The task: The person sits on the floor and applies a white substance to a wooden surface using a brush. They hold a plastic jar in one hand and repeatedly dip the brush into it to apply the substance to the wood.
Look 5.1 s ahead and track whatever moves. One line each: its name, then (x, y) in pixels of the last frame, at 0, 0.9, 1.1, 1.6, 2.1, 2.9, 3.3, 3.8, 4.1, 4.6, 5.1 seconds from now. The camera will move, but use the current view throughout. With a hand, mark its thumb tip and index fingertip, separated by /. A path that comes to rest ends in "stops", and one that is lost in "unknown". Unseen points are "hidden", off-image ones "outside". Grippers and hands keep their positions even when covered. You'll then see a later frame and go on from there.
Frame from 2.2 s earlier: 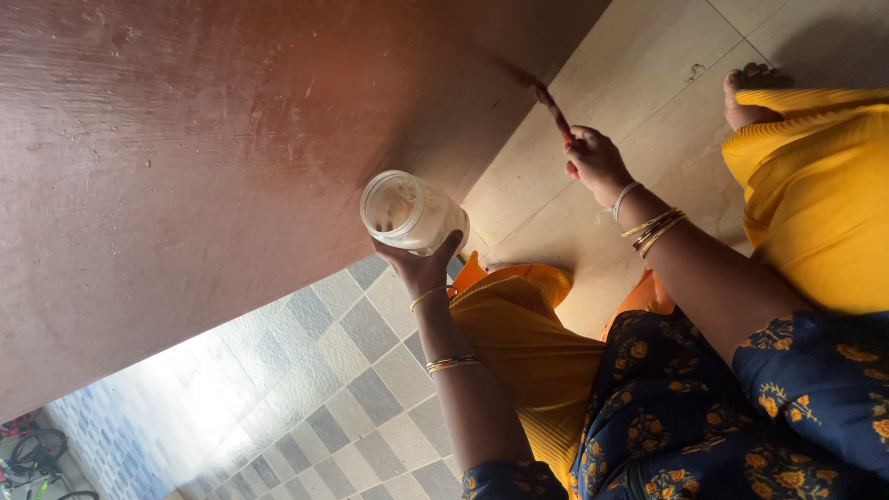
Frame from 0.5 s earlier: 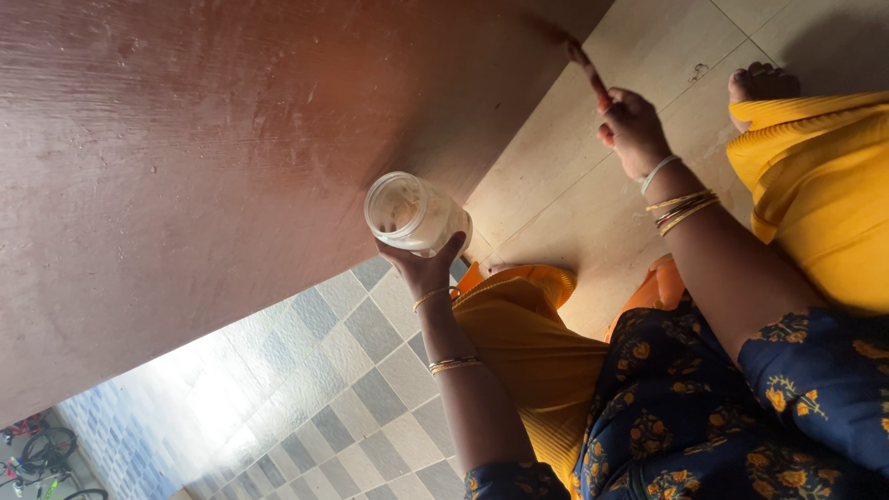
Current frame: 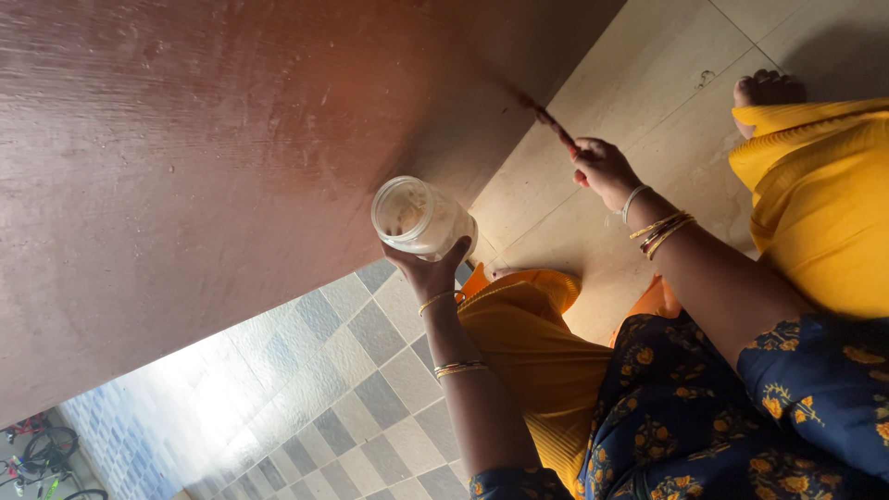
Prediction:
clear plastic jar: (422, 219) (424, 216) (424, 216) (425, 214) (425, 215) (424, 214) (425, 215) (424, 210) (425, 200) (481, 184) (556, 201)
red-handled paintbrush: (554, 126) (627, 39) (629, 40) (580, 97) (529, 155) (614, 60) (609, 60) (532, 150) (546, 166) (634, 113) (659, 231)
left hand: (469, 241)/(383, 224) (470, 238)/(383, 222) (470, 238)/(384, 222) (471, 236)/(386, 220) (471, 238)/(387, 220) (471, 238)/(386, 220) (472, 238)/(387, 219) (471, 232)/(388, 218) (474, 229)/(385, 209) (501, 233)/(431, 178) (545, 253)/(519, 166)
right hand: (571, 156)/(570, 160) (639, 74)/(634, 71) (638, 77)/(633, 69) (588, 132)/(587, 136) (551, 182)/(546, 173) (624, 87)/(621, 94) (612, 100)/(612, 101) (550, 180)/(548, 172) (558, 180)/(553, 179) (709, 138)/(681, 117) (756, 248)/(719, 214)

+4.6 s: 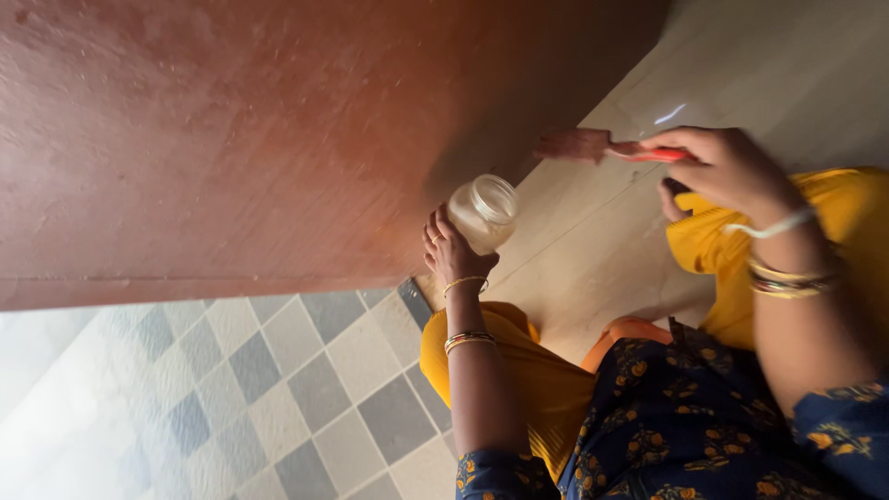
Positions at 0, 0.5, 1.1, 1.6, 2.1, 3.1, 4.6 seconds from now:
clear plastic jar: (482, 212) (542, 231) (544, 230) (509, 211) (471, 197) (426, 236) (435, 234)
red-handled paintbrush: (611, 147) (633, 234) (609, 233) (620, 161) (606, 175) (624, 83) (559, 137)
left hand: (495, 258)/(440, 203) (531, 278)/(514, 200) (533, 276)/(521, 197) (517, 257)/(467, 193) (508, 231)/(428, 200) (471, 252)/(392, 238) (482, 248)/(395, 234)
right hand: (664, 165)/(644, 151) (704, 242)/(676, 218) (655, 245)/(617, 236) (700, 144)/(673, 135) (650, 160)/(639, 167) (649, 91)/(654, 78) (586, 161)/(580, 147)

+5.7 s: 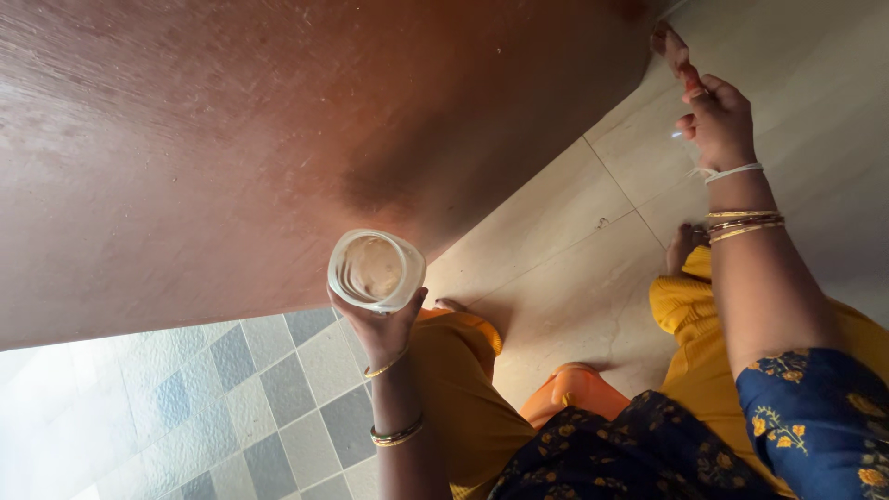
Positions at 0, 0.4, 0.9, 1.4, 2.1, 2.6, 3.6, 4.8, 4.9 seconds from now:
red-handled paintbrush: (683, 67) (666, 73) (599, 115) (546, 160) (659, 83) (669, 72) (537, 177) (683, 67) (680, 69)
right hand: (691, 84)/(687, 87) (668, 101)/(665, 91) (622, 141)/(615, 130) (581, 168)/(572, 161) (673, 104)/(669, 97) (677, 101)/(675, 90) (565, 194)/(554, 189) (692, 99)/(695, 88) (687, 101)/(688, 90)

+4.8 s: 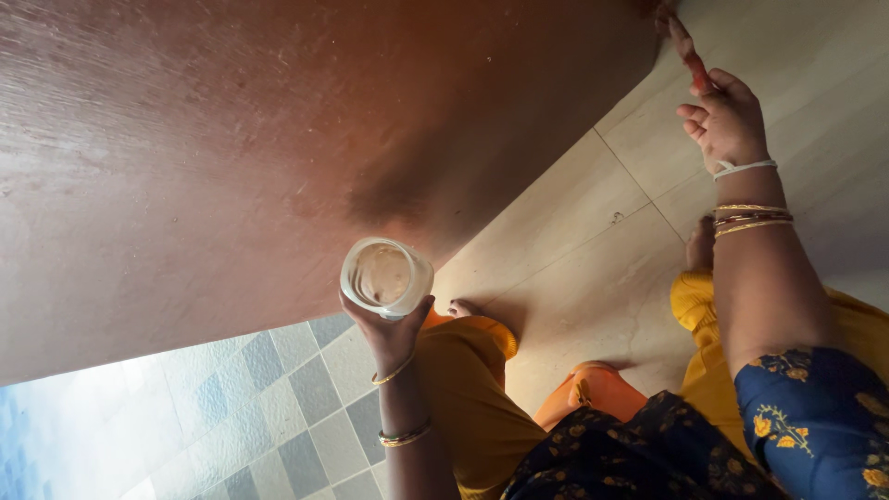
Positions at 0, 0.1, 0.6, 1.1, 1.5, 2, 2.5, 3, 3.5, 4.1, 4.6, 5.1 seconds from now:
clear plastic jar: (386, 278) (384, 278) (385, 276) (387, 276) (388, 274) (389, 272) (401, 271) stops
red-handled paintbrush: (690, 56) (688, 57) (654, 81) (590, 130) (565, 159) (621, 112) (671, 62) (625, 103) (564, 164) (612, 124) (674, 55) (612, 117)
right hand: (701, 88)/(704, 76) (696, 90)/(696, 78) (676, 117)/(674, 104) (619, 157)/(611, 148) (599, 177)/(592, 165) (655, 141)/(649, 124) (683, 95)/(680, 89) (642, 137)/(636, 128) (591, 187)/(584, 177) (636, 138)/(635, 130) (680, 84)/(677, 78) (627, 146)/(621, 140)

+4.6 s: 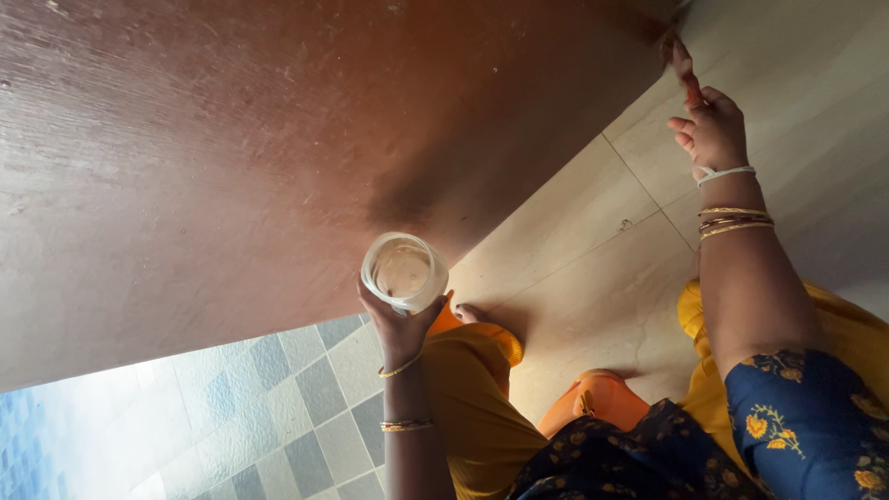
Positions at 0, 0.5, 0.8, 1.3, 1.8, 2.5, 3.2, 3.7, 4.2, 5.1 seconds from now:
red-handled paintbrush: (686, 74) (623, 132) (585, 168) (575, 174) (650, 109) (665, 95) (573, 186) (585, 177) (647, 126) (665, 113)
right hand: (692, 102)/(690, 96) (638, 161)/(632, 155) (602, 193)/(597, 184) (597, 186)/(595, 181) (663, 132)/(662, 124) (674, 124)/(675, 115) (590, 200)/(584, 191) (607, 190)/(603, 183) (668, 141)/(664, 138) (671, 138)/(671, 131)

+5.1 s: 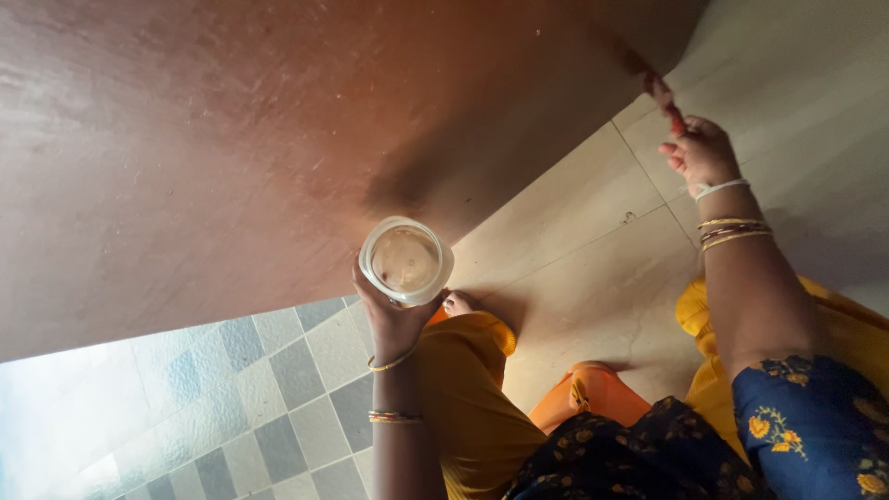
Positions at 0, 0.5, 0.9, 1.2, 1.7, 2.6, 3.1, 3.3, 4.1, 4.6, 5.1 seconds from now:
clear plastic jar: (406, 261) (404, 258) (400, 260) (399, 261) (398, 263) (394, 264) (394, 262) (394, 258) (469, 242) (569, 258) (626, 279)
red-handled paintbrush: (668, 107) (602, 158) (559, 188) (601, 161) (677, 110) (642, 128) (574, 184) (552, 197) (614, 175) (595, 261) (671, 246)
left hand: (447, 289)/(361, 250) (446, 291)/(355, 251) (441, 292)/(354, 250) (441, 291)/(354, 250) (439, 291)/(359, 252) (438, 291)/(359, 252) (438, 291)/(356, 251) (438, 286)/(355, 247) (480, 283)/(418, 227) (567, 309)/(524, 225) (635, 323)/(589, 253)
right hand: (672, 133)/(672, 126) (616, 175)/(610, 169) (579, 198)/(573, 193) (618, 172)/(614, 166) (686, 128)/(685, 123) (643, 146)/(639, 147) (578, 192)/(573, 191) (559, 195)/(552, 201) (724, 167)/(686, 165) (623, 263)/(613, 250) (669, 267)/(682, 255)

